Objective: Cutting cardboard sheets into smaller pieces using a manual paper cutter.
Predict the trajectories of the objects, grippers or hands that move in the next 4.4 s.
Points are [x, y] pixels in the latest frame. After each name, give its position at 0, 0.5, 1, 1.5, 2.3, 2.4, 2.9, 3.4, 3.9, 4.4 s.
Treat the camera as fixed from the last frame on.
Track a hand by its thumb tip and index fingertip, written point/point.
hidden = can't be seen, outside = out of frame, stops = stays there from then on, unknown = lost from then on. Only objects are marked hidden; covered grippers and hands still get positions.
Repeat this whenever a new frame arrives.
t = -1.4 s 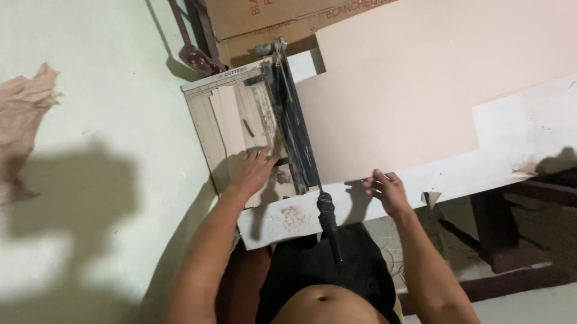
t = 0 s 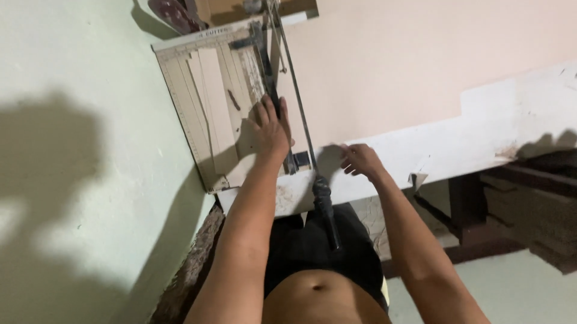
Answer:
beige cardboard sheet: [374, 76] [378, 76] [378, 76] [375, 82] [366, 78] [366, 78] [366, 78] [373, 82] [371, 98] [361, 88]
narrow cardboard strip: hidden [283, 87] [273, 103] hidden hidden hidden hidden hidden hidden hidden
left hand: [291, 142]/[281, 103] [292, 146]/[282, 104] [278, 166]/[280, 155] [292, 140]/[285, 111] [293, 145]/[283, 101] [293, 145]/[283, 103] [306, 145]/[305, 147] [252, 171]/[256, 166] [255, 164]/[258, 149] [295, 142]/[282, 104]
right hand: [341, 144]/[342, 153] [316, 203]/[322, 173] [361, 133]/[375, 137] [350, 141]/[347, 149] [318, 208]/[322, 175] [319, 210]/[320, 175] [325, 189]/[319, 162] [313, 150]/[309, 140] [359, 149]/[363, 156] [338, 142]/[336, 151]

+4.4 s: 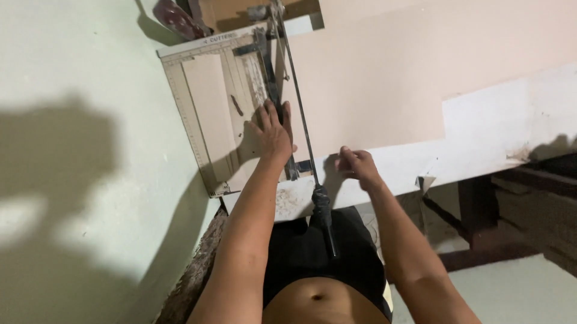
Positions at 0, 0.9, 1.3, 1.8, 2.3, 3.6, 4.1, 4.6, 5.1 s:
beige cardboard sheet: [365, 90] [368, 91] [365, 105] [356, 91] [356, 94] [348, 90] [351, 93] [357, 94] [342, 103]
narrow cardboard strip: hidden hidden hidden hidden hidden hidden [287, 85] [282, 104] hidden
left hand: [298, 146]/[285, 108] [309, 154]/[302, 160] [243, 155]/[251, 151] [297, 153]/[286, 109] [296, 152]/[286, 107] [298, 146]/[286, 105] [297, 147]/[285, 105] [290, 156]/[291, 155] [247, 164]/[256, 155]
right hand: [342, 145]/[340, 154] [345, 174]/[335, 174] [366, 152]/[367, 166] [340, 158]/[340, 174] [320, 206]/[327, 175] [346, 149]/[342, 165] [327, 206]/[327, 177] [354, 155]/[355, 156] [348, 156]/[343, 162]

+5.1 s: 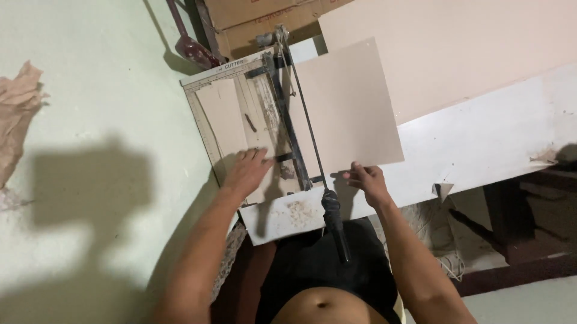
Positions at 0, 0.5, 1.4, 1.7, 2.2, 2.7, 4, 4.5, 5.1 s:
beige cardboard sheet: [343, 112] [344, 104] [344, 104] [346, 106] [337, 114] [333, 106] [343, 106] [342, 119] [325, 109]
narrow cardboard strip: hidden hidden [298, 108] [279, 130] hidden hidden hidden hidden hidden
left hand: [256, 174]/[265, 166] [305, 159]/[293, 120] [295, 155]/[310, 117] [303, 179]/[298, 187] [261, 141]/[214, 123] [295, 142]/[274, 114] [310, 120]/[308, 114] [245, 181]/[253, 178] [305, 160]/[291, 120]
right hand: [353, 163]/[349, 169] [342, 163]/[345, 181] [325, 231]/[343, 188] [359, 168]/[365, 164] [358, 163]/[356, 168] [350, 154]/[349, 161] [328, 222]/[344, 180] [385, 153]/[384, 135] [357, 147]/[359, 129]

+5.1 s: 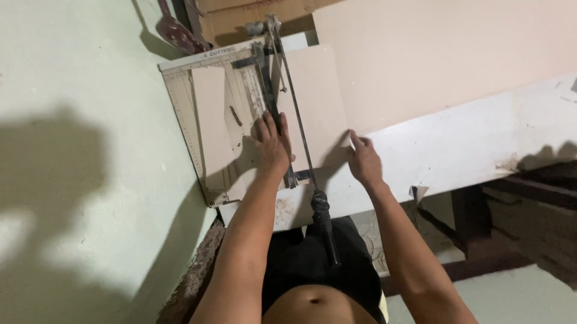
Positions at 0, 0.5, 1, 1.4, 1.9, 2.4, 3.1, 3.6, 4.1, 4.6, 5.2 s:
beige cardboard sheet: [317, 108] [322, 104] [322, 109] [313, 124] [309, 111] [309, 111] [308, 109] [310, 108] [307, 118] [302, 108] [304, 111]
narrow cardboard strip: hidden [286, 103] [269, 122] [227, 120] [226, 125] [226, 125] hidden hidden hidden hidden hidden
narrow cardboard strip: hidden hidden hidden hidden hidden [286, 113] [225, 116] stops
left hand: [294, 159]/[283, 118] [293, 159]/[283, 117] [288, 182]/[284, 187] [267, 160]/[272, 150] [292, 161]/[282, 118] [300, 161]/[294, 136] [242, 176]/[244, 172] [251, 165]/[245, 155] [265, 177]/[264, 164] [293, 156]/[285, 116] [292, 155]/[282, 115]
right hand: [348, 149]/[350, 131] [319, 218]/[324, 186] [344, 156]/[362, 135] [341, 165]/[345, 148] [330, 172]/[335, 157] [310, 224]/[327, 187] [312, 141]/[318, 134] [317, 157]/[341, 147] [319, 163]/[325, 153] [321, 155]/[320, 137] [309, 214]/[317, 188]

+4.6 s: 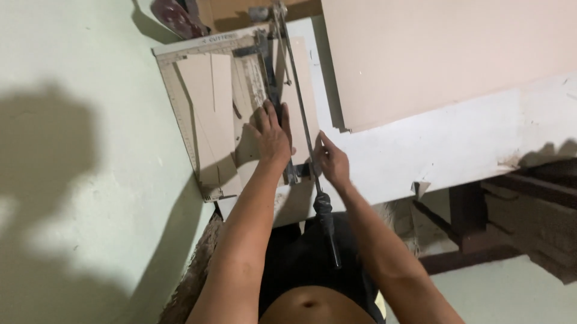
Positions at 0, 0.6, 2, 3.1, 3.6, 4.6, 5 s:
paper cutter blade arm with black handle: [318, 184] [313, 179] [316, 184] [311, 173] [322, 191] [324, 177] [324, 177]
beige cardboard sheet: [306, 99] [308, 102] [300, 122] hidden hidden hidden hidden
stack of beige cardboard strips: [210, 117] [210, 117] [210, 119] [208, 116] [208, 116] [222, 120] [208, 121]
narrow cardboard strip: hidden hidden hidden [294, 103] [291, 115] hidden hidden
left hand: [295, 150]/[288, 107] [295, 149]/[285, 106] [221, 176]/[225, 179] [296, 153]/[287, 104] [305, 163]/[309, 161] [249, 120]/[197, 102] [225, 120]/[192, 108]
right hand: [324, 148]/[324, 130] [311, 209]/[320, 183] [316, 157]/[319, 138] [310, 207]/[321, 182] [317, 239]/[329, 192] [397, 206]/[405, 188] [397, 196]/[405, 179]

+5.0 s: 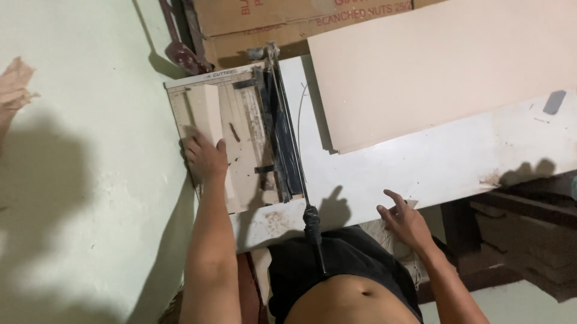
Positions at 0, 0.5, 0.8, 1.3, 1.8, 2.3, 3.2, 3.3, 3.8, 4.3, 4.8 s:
long beige cardboard sheet: [446, 65] [446, 65] [446, 65] [504, 65] [540, 48] [563, 50] [576, 53] outside [482, 107] [439, 129] [423, 137]
left hand: [224, 141]/[195, 131] [227, 140]/[201, 132] [216, 143]/[199, 135] [249, 153]/[212, 142] [347, 129]/[326, 121] [346, 122]/[341, 124] [367, 120]/[343, 107] [392, 117]/[378, 103] [272, 176]/[263, 163] [275, 194]/[270, 183] [267, 185]/[264, 176]
right hand: [376, 207]/[385, 193] [371, 210]/[378, 197] [372, 211]/[380, 200] [381, 124]/[381, 133] [383, 120]/[386, 134] [379, 121]/[385, 136] [393, 129]/[395, 133] [412, 120]/[400, 135] [380, 163]/[384, 169] [349, 176]/[346, 192] [347, 205]/[346, 218]

